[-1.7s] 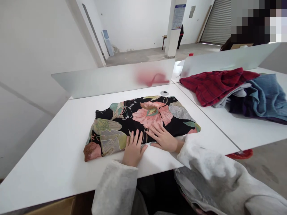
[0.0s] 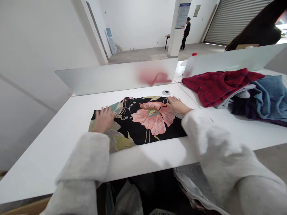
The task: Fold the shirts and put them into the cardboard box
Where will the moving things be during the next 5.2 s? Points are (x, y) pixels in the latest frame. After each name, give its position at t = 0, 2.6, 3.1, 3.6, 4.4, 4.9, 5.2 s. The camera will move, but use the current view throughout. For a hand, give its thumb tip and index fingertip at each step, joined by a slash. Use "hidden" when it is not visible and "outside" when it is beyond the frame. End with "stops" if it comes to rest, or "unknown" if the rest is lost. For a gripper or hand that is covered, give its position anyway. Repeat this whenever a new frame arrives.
black floral shirt: (140, 122) (139, 124) (140, 125) (140, 127) (138, 130) stops
left hand: (117, 115)/(114, 110) (89, 148)/(86, 150) (85, 156)/(78, 162) (81, 161)/(75, 159) (108, 150)/(101, 143) (138, 108)/(136, 103) (140, 112)/(137, 107)
right hand: (165, 107)/(165, 104) (195, 121)/(195, 125) (200, 127)/(200, 130) (203, 127)/(203, 123) (185, 136)/(182, 125) (145, 109)/(141, 103) (143, 112)/(142, 106)

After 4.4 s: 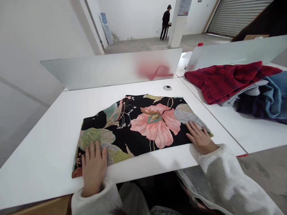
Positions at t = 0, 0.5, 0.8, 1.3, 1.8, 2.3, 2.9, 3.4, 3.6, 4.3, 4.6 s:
left hand: (106, 150)/(98, 142) (138, 105)/(136, 99) (139, 109)/(137, 103) (119, 110)/(114, 105) (103, 114)/(97, 111) (106, 111)/(106, 108) (99, 113)/(98, 114) (97, 118)/(90, 116) stops
right hand: (187, 134)/(185, 123) (145, 105)/(141, 98) (143, 108)/(142, 102) (149, 105)/(148, 99) (157, 103)/(156, 97) (173, 98)/(172, 94) stops

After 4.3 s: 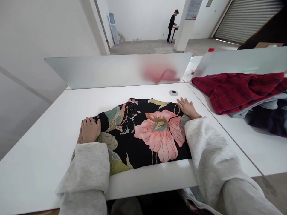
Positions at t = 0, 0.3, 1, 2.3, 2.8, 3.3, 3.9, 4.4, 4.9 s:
black floral shirt: (140, 135) (140, 135) (140, 135) (156, 137) (142, 139) (110, 139) (103, 151) stops
left hand: (99, 121)/(90, 117) (99, 120)/(91, 116) (201, 161)/(196, 142) (209, 122)/(203, 115) (209, 124)/(209, 116) unknown
right hand: (178, 104)/(177, 100) (184, 101)/(182, 97) (185, 104)/(181, 100) unknown

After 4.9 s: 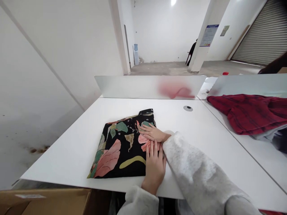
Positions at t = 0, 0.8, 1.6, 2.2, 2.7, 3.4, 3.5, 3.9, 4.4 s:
black floral shirt: (130, 146) (130, 146) (134, 146) (136, 145) (139, 141) (131, 150) (123, 157) hidden outside
left hand: (163, 155)/(162, 144) (153, 155)/(154, 146) (117, 132)/(108, 130) (124, 125)/(121, 124) (124, 127)/(122, 125) (101, 146)/(101, 138) (86, 159)/(88, 149) unknown
right hand: (145, 135)/(139, 131) (146, 134)/(139, 131) (151, 116)/(152, 117) (152, 114)/(151, 115) (151, 111)/(149, 114) (146, 110)/(144, 109) (139, 111)/(139, 110) outside outside

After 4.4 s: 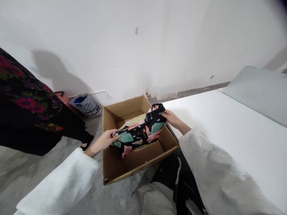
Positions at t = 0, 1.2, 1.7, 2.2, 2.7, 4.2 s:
left hand: (123, 136)/(120, 138) (122, 128)/(123, 128) (116, 152)/(118, 154) (186, 170)/(181, 170) outside outside

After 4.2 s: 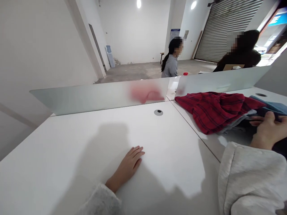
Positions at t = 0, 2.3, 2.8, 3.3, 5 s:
purple shirt: (271, 116) (172, 145) (167, 147) (128, 161) hidden
blue denim shirt: (274, 106) (276, 154) (266, 136) stops
left hand: (140, 159)/(145, 154) (135, 147)/(137, 139) (126, 150)/(126, 145) (84, 171)/(86, 164) unknown
right hand: (265, 111)/(273, 118) (255, 132)/(257, 134) unknown

